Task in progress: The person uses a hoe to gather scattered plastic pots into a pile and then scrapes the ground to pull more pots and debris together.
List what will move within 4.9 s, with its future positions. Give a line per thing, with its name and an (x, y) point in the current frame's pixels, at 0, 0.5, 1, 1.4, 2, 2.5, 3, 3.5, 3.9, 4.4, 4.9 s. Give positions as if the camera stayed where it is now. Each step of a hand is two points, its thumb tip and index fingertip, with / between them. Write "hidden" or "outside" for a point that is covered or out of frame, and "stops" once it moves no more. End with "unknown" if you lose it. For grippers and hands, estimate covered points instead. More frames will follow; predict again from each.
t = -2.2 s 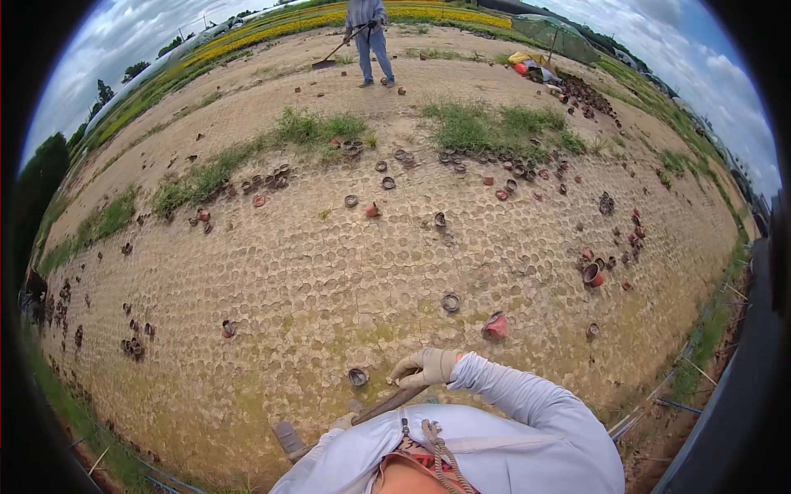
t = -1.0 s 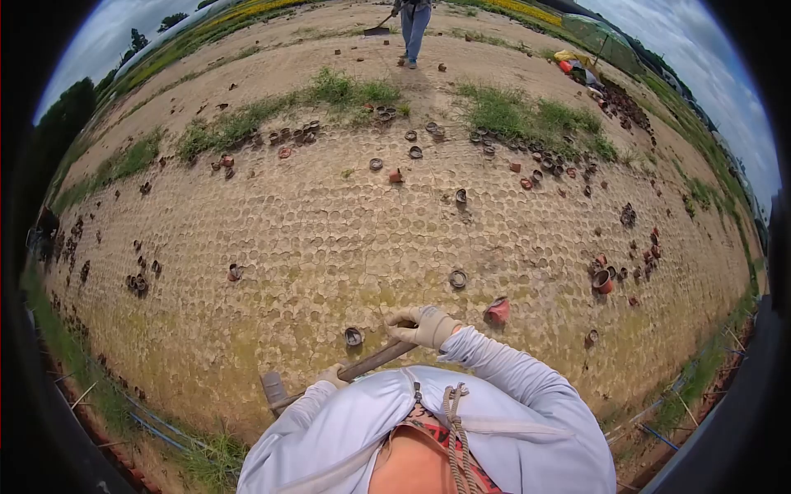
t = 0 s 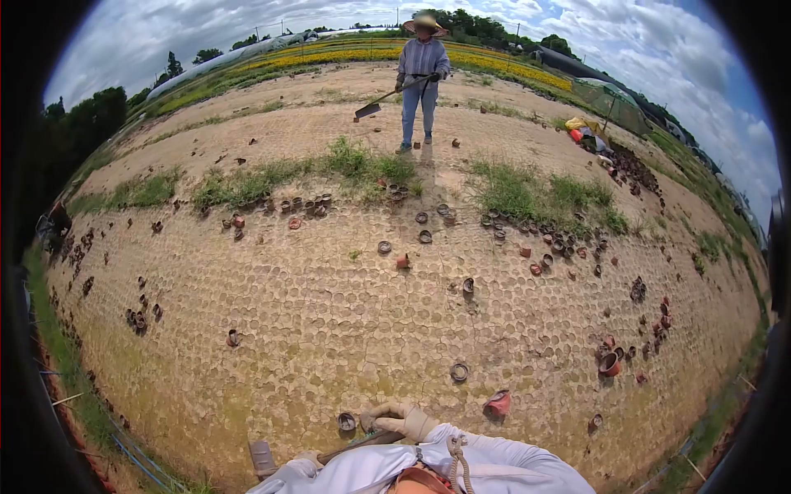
wooden-handled hoe: (340, 452) (324, 430) (394, 394) (472, 320) (315, 310) (287, 303) (393, 327) (499, 336) (489, 322) (470, 303) (493, 293)
small black plastic pot: (347, 422) (347, 422) (347, 422) (397, 380) (411, 314) stops
small red plastic pot: hidden (277, 456) (331, 434) (399, 355) (379, 269) stops
small brown plastic pot: (232, 337) (232, 337) (232, 337) (232, 337) (232, 337) (232, 337) (332, 290) (474, 308) (399, 346) stops
left hand: (328, 466)/(320, 454) (327, 446)/(319, 437) (401, 405)/(393, 396) (498, 320)/(495, 315) (320, 321)/(322, 316) (298, 312)/(298, 305) (389, 345)/(391, 338) (477, 356)/(477, 344) (459, 351)/(463, 341) (454, 335)/(462, 328) (474, 324)/(474, 319)
right hand: (377, 423)/(369, 415) (380, 408)/(377, 396) (478, 342)/(462, 335) (578, 251)/(575, 244) (396, 310)/(395, 306) (333, 301)/(338, 300) (475, 331)/(473, 323) (576, 331)/(577, 329) (576, 297)/(576, 293) (566, 271)/(570, 268) (575, 272)/(574, 268)

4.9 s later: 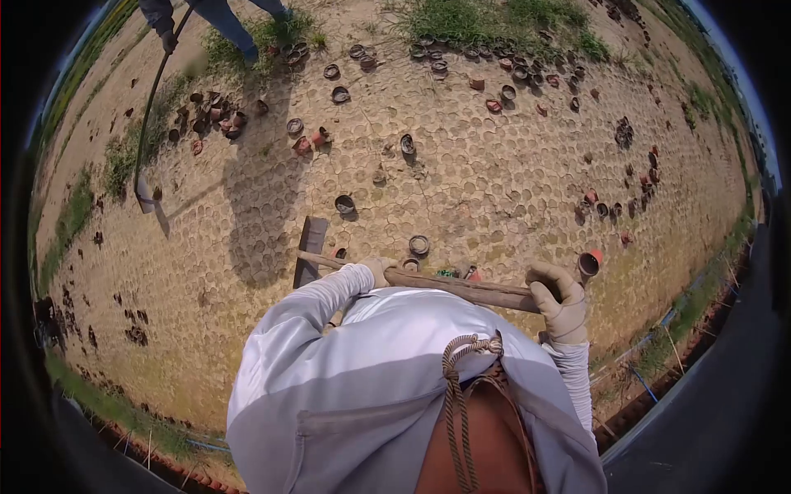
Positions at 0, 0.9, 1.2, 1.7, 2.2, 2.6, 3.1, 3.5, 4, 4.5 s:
wooden-handled hoe: (402, 275) (451, 207) (452, 159) (478, 114) (576, 49) (576, 57) (503, 152) (534, 150) (573, 82) (596, 114)
small black plastic pot: (345, 205) (345, 205) (345, 205) (345, 205) (523, 39) hidden hidden hidden hidden hidden
small brown plastic pot: (340, 254) (399, 201) (395, 159) (423, 125) (531, 55) hidden hidden hidden hidden hidden
shallow grey plastic pot: (419, 246) (419, 246) (419, 246) (419, 246) (419, 246) (419, 246) (419, 246) (419, 246) (419, 246) (609, 199)
left hand: (393, 290)/(396, 271) (424, 232)/(421, 224) (440, 192)/(427, 184) (466, 145)/(456, 138) (563, 75)/(553, 67) (582, 67)/(570, 59) (509, 158)/(491, 152) (536, 154)/(521, 148) (578, 87)/(569, 83) (602, 116)/(588, 111)
right hand: (537, 286)/(538, 268) (556, 183)/(546, 172) (546, 127)/(533, 116) (548, 75)/(533, 68) (640, 33)/(627, 20) (639, 22)/(630, 13) (562, 108)/(543, 107) (589, 89)/(572, 89) (616, 33)/(600, 28) (620, 49)/(604, 48)

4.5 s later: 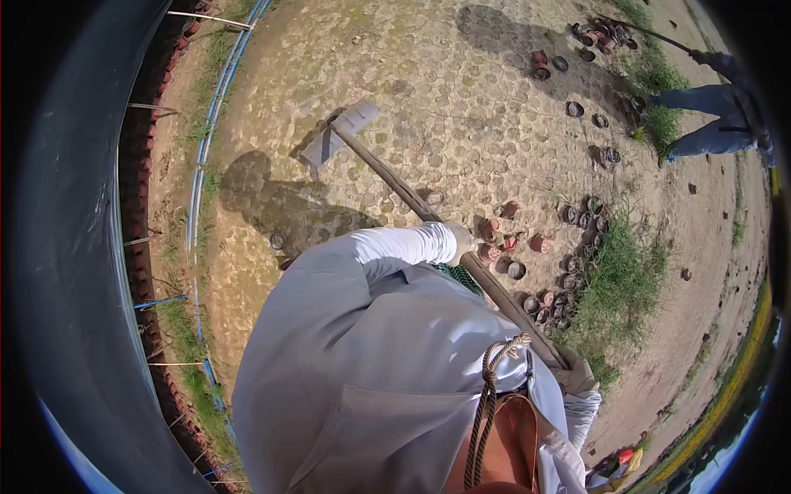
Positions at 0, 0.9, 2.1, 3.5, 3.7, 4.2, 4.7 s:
wooden-handled hoe: (460, 247) (459, 319) (315, 350) (506, 437) (511, 406) (505, 434) (490, 485)
shallow grey plastic pot: (337, 119) (435, 248) (396, 369) hidden hidden hidden hidden
dented red plastic pot: hidden (389, 231) (504, 300) stops
left hand: (453, 261)/(467, 249) (449, 319)/(459, 309) (310, 337)/(312, 323) (497, 434)/(510, 429) (504, 389)/(514, 384) (496, 419)/(506, 414) (484, 488)/(490, 486)
right hand: (547, 372)/(554, 346) (498, 435)/(512, 416) (371, 404)/(373, 387) outside (495, 489)/(507, 476) outside outside

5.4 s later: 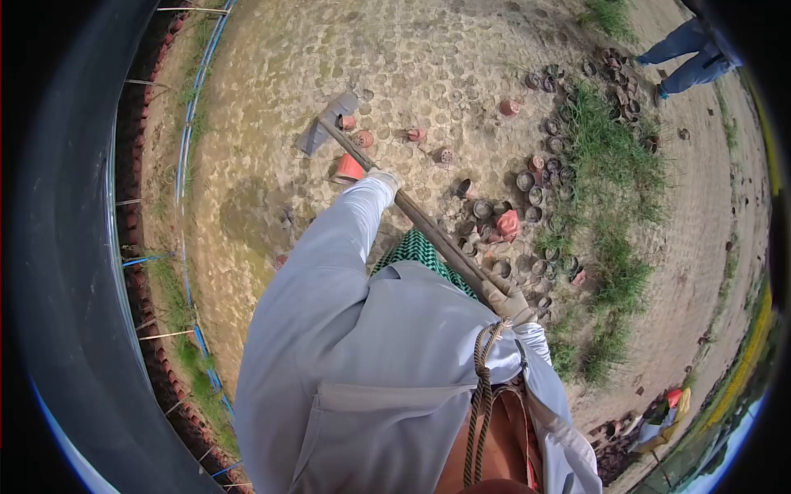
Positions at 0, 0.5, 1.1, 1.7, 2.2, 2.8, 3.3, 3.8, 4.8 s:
wooden-handled hoe: (402, 200) (522, 267) (607, 387) (408, 316) (352, 314) (531, 344) (614, 392) (415, 388) (560, 401)
large red plastic pot: (350, 168) (398, 208) (414, 151) stops
left hand: (388, 196)/(397, 186) (504, 263)/(514, 252) (602, 396)/(613, 389) (400, 309)/(403, 293) (350, 307)/(341, 291) (520, 336)/(526, 323) (614, 410)/(620, 400) (406, 378)/(406, 368) (553, 402)/(557, 392)
right hand: (484, 286)/(483, 273) (595, 369)/(594, 355) (653, 471)/(655, 461) (543, 354)/(538, 329) (431, 336)/(420, 314) (617, 403)/(619, 384) (698, 458)/(701, 447) (499, 419)/(494, 398) (630, 427)/(632, 413)

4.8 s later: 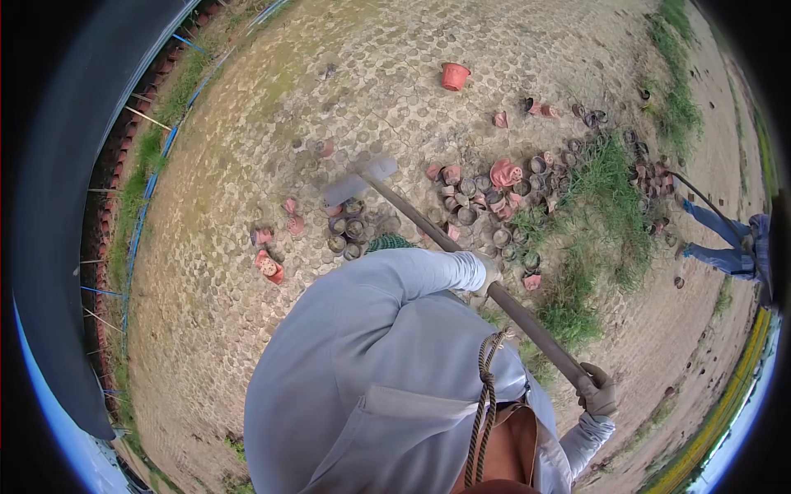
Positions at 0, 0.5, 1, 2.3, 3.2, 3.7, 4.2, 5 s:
wooden-handled hoe: (492, 287) (473, 289) (374, 219) (274, 289) (426, 357) (508, 407) (325, 290) (506, 368)
crushed orange plastic pot: (269, 266) (269, 266) (269, 266) (269, 266) (334, 280) (368, 264) (368, 264) (414, 262)
left hand: (480, 290)/(488, 283) (458, 288)/(470, 284) (367, 220)/(376, 208) (273, 287)/(279, 277) (424, 354)/(433, 338) (500, 420)/(511, 411) (321, 281)/(324, 269) (485, 359)/(489, 345)
right hand: (579, 379)/(582, 367) (546, 394)/(548, 382) (440, 304)/(446, 288) (344, 341)/(347, 322) (515, 445)/(524, 425) outside (392, 363)/(397, 340) (598, 433)/(603, 418)

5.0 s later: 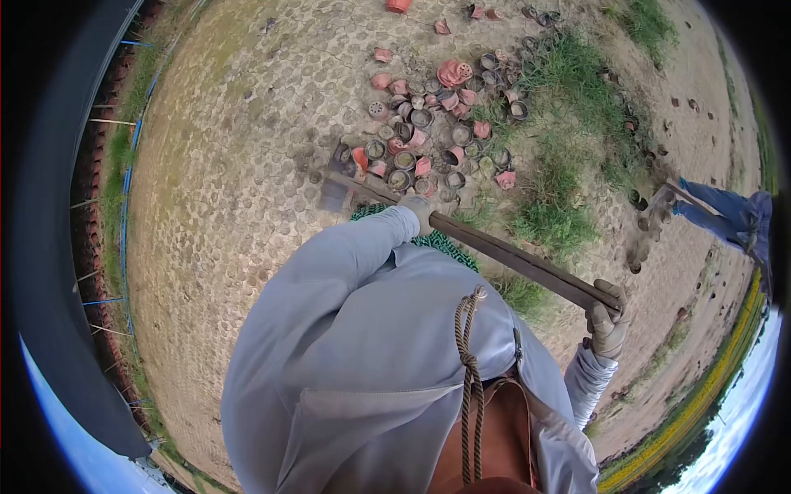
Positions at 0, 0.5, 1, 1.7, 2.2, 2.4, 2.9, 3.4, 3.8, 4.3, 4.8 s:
wooden-handled hoe: (447, 226) (566, 289) (561, 190) (508, 102) (620, 250) (654, 304) (621, 231) (611, 139) (643, 239) (673, 329) (600, 259)
dented red plastic pot: (454, 74) (454, 74) (454, 74) (454, 74) (599, 126) (610, 148) (548, 123) (548, 123) (548, 123) (658, 249) (690, 289)
left hand: (432, 231)/(435, 215) (555, 294)/(562, 287) (548, 197)/(564, 196) (485, 114)/(497, 112) (598, 251)/(605, 245) (646, 313)/(649, 307) (608, 236)/(618, 229) (585, 140)/(589, 125) (614, 231)/(620, 219) (671, 336)/(673, 330) (560, 240)/(561, 223)
right hand: (597, 305)/(601, 285) (661, 446)/(666, 431) (678, 393)/(685, 367) (624, 209)/(628, 194) (668, 373)/(674, 362) (686, 451)/(691, 437) (690, 367)/(694, 352) (674, 227)/(677, 215) (688, 331)/(690, 320) (710, 420)/(713, 410) (660, 320)/(661, 304)

